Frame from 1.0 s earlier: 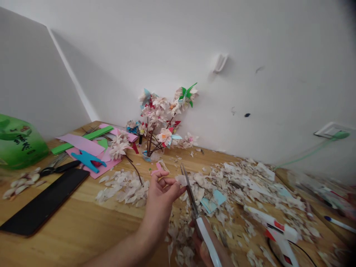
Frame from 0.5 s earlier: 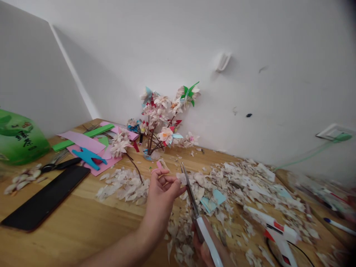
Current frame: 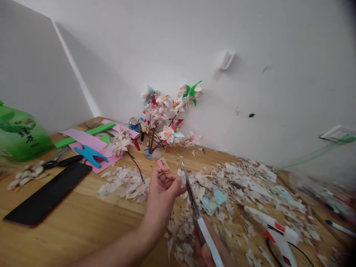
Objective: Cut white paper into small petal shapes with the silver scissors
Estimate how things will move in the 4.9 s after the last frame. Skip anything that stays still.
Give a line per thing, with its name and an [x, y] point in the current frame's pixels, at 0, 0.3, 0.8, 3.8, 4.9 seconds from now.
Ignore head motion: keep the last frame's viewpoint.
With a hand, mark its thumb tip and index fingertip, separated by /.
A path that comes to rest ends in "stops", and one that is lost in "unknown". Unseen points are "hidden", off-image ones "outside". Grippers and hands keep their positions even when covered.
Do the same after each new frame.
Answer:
silver scissors: hidden [196, 215] hidden [241, 221] [253, 205]
left hand: [181, 175]/[169, 171] [181, 175]/[169, 171] [180, 174]/[168, 170] [191, 254]/[197, 219] outside

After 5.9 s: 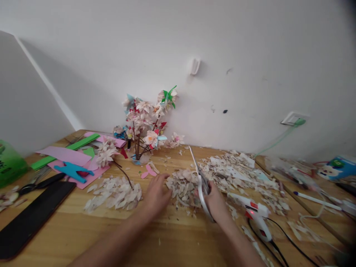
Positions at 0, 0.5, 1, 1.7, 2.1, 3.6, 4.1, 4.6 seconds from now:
silver scissors: [201, 182] [193, 178] [201, 192] [189, 194] [198, 194] [203, 196] [205, 195] [205, 193]
left hand: [169, 189]/[170, 178] [162, 196]/[166, 184] [183, 209]/[177, 194] [184, 202]/[173, 194] [183, 201]/[171, 194] [183, 207]/[173, 196] [183, 209]/[175, 200] [182, 207]/[172, 196]
right hand: [196, 189]/[200, 187] [188, 185]/[193, 184] [189, 204]/[194, 201] [186, 208]/[192, 202] [186, 202]/[194, 200] [187, 203]/[194, 202] [188, 206]/[195, 203] [186, 208]/[194, 203]

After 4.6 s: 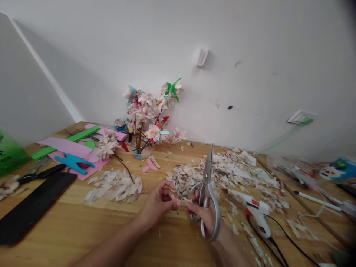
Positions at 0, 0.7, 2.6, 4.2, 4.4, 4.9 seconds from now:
silver scissors: [207, 189] [206, 190] [219, 190] hidden [212, 193] [205, 196]
white paper piece: [184, 202] [182, 201] [184, 200] [182, 203] [184, 206] [179, 194]
left hand: [184, 202]/[173, 191] [183, 203]/[169, 189] [181, 202]/[172, 183] [187, 201]/[176, 192] [187, 202]/[179, 194] [181, 194]/[174, 192]
right hand: [187, 203]/[195, 198] [186, 202]/[194, 198] [198, 195]/[202, 197] unknown

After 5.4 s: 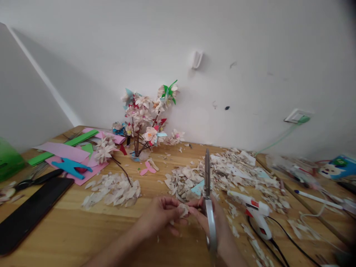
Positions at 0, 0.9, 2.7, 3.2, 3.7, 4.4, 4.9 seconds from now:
silver scissors: [204, 199] [207, 203] hidden hidden [187, 204] [184, 204] [183, 206]
white paper piece: [183, 211] [182, 209] [171, 171] [168, 170] stops
left hand: [188, 211]/[186, 211] [188, 212]/[187, 210] [169, 172]/[161, 171] [167, 168]/[160, 168] [171, 172]/[163, 158] [169, 170]/[156, 162] [165, 173]/[156, 169]

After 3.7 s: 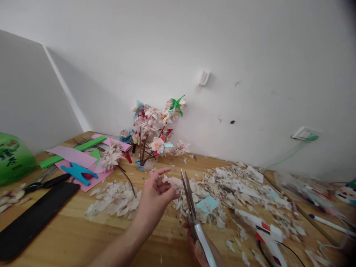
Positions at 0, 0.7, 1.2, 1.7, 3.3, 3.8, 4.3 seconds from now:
silver scissors: [194, 220] [191, 221] [189, 222] [191, 222] hidden hidden [215, 214]
white paper piece: [175, 183] [175, 183] [175, 182] [177, 183] [173, 178] [171, 176] [192, 211]
left hand: [180, 185]/[171, 170] [178, 182]/[164, 173] [173, 185]/[163, 180] [173, 187]/[164, 182] [172, 179]/[161, 174] [171, 176]/[159, 170] [194, 215]/[187, 192]
right hand: [196, 227]/[192, 215] [189, 231]/[186, 220] [186, 235]/[181, 230] [185, 238]/[181, 227] unknown

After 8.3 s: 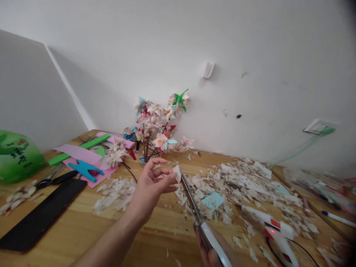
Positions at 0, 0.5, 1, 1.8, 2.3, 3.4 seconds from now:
silver scissors: [200, 220] [199, 221] [202, 211] [223, 203] [218, 198] [238, 195]
left hand: [176, 173]/[166, 163] [175, 174]/[166, 162] [176, 179]/[170, 166] [136, 182]/[140, 170] [193, 215]/[198, 199] [197, 248]/[211, 237]
right hand: [201, 247]/[199, 247] [196, 246]/[200, 249] [203, 223]/[194, 235] [214, 206]/[214, 215] [210, 211]/[217, 204] [228, 208]/[230, 200]

